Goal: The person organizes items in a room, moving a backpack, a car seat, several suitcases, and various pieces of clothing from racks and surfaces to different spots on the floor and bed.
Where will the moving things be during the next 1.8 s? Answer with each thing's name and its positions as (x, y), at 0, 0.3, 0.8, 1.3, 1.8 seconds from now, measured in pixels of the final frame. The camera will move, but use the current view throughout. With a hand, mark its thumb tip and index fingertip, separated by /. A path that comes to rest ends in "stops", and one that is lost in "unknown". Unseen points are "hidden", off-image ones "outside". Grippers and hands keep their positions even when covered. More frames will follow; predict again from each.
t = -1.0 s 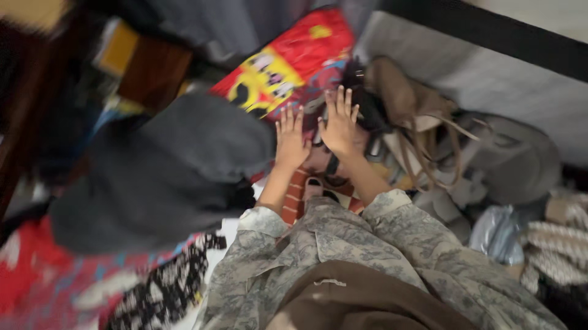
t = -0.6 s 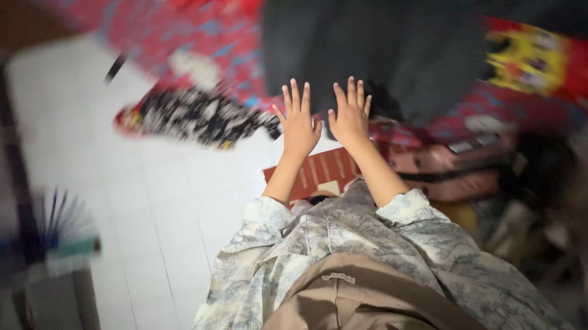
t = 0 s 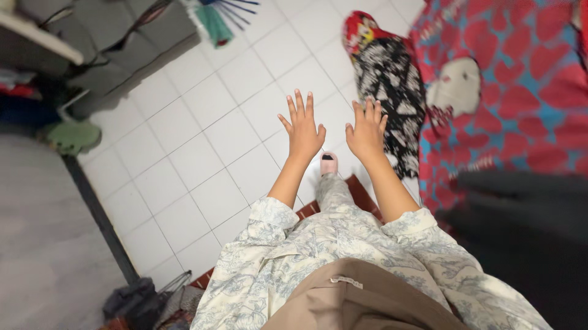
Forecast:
left hand: (321, 128)/(310, 95) (287, 73)/(267, 41) (226, 23)/outside outside outside
right hand: (348, 127)/(355, 103) (313, 63)/(312, 37) (242, 9)/outside outside outside

